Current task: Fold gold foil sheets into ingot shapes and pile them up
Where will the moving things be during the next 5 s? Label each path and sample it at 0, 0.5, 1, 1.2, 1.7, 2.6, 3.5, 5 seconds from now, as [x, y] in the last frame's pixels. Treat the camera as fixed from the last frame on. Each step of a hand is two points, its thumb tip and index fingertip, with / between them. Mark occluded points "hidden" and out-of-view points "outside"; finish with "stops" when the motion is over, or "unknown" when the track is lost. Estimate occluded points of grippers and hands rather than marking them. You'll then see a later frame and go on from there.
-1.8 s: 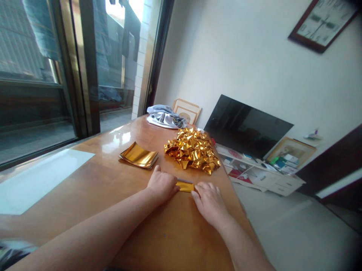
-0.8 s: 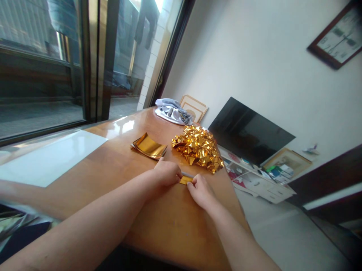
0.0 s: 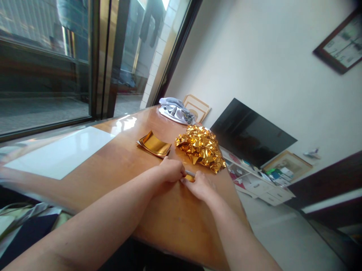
left hand: [183, 179]/[183, 180] [185, 175]/[185, 177] [183, 175]/[183, 171] [183, 175]/[183, 172] [183, 177]/[186, 177] [186, 176]/[188, 175] [190, 173]/[185, 170] [180, 178]/[181, 180]
right hand: [183, 179]/[194, 179] [201, 177]/[201, 176] [196, 179]/[195, 177] [196, 180]/[196, 178] [199, 182]/[198, 180] [200, 176]/[200, 169] [190, 181]/[189, 182] [190, 178]/[192, 184]

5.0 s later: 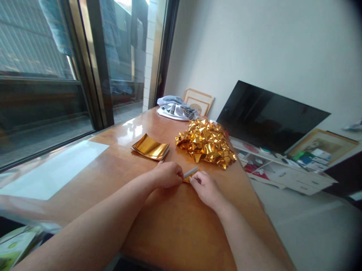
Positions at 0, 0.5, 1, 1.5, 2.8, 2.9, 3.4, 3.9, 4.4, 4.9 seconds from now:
right hand: [192, 179]/[195, 185] [191, 179]/[194, 183] [191, 178]/[194, 183] [190, 178]/[194, 182] [200, 181]/[202, 184] [199, 181]/[199, 183] [196, 183]/[198, 185] [190, 181]/[197, 181] [186, 180]/[196, 180] [190, 182]/[197, 181]

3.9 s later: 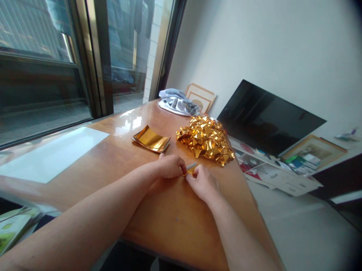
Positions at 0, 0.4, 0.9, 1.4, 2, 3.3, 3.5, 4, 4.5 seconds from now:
folded gold foil sheet: [190, 169] [190, 170] [190, 169] [192, 170] [194, 170] [197, 172] [197, 172] [199, 174] [197, 171]
left hand: [182, 174]/[186, 175] [182, 172]/[185, 174] [185, 172]/[184, 174] [183, 172]/[182, 171] [184, 172]/[184, 171] [191, 181]/[197, 176] [195, 179]/[198, 176] [195, 181]/[198, 181] [196, 178]/[195, 180]
right hand: [189, 175]/[196, 176] [185, 174]/[195, 175] [188, 175]/[196, 176] [198, 177]/[201, 178] [201, 172]/[201, 160] [201, 175]/[201, 173] [200, 174]/[201, 173] [205, 172]/[205, 174] [204, 185]/[200, 183]

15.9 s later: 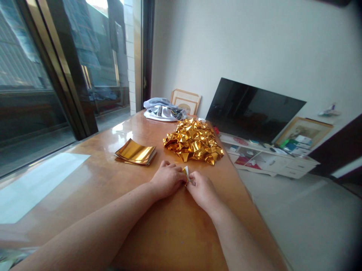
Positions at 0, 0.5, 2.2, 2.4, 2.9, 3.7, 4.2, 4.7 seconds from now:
folded gold foil sheet: [186, 175] [184, 175] [182, 177] [181, 178] [185, 178] [186, 162] [190, 167] [190, 170]
left hand: [183, 181]/[186, 184] [183, 180]/[185, 182] [180, 177]/[178, 175] [182, 177]/[178, 175] [185, 159]/[185, 167] [180, 159]/[175, 160] [187, 165]/[185, 167] [186, 166]/[186, 166]
right hand: [189, 183]/[188, 181] [188, 184]/[185, 182] [187, 181]/[185, 181] [187, 182]/[184, 176] [192, 176]/[188, 177] [199, 169]/[192, 164] [198, 168]/[195, 167] [198, 171]/[194, 167]

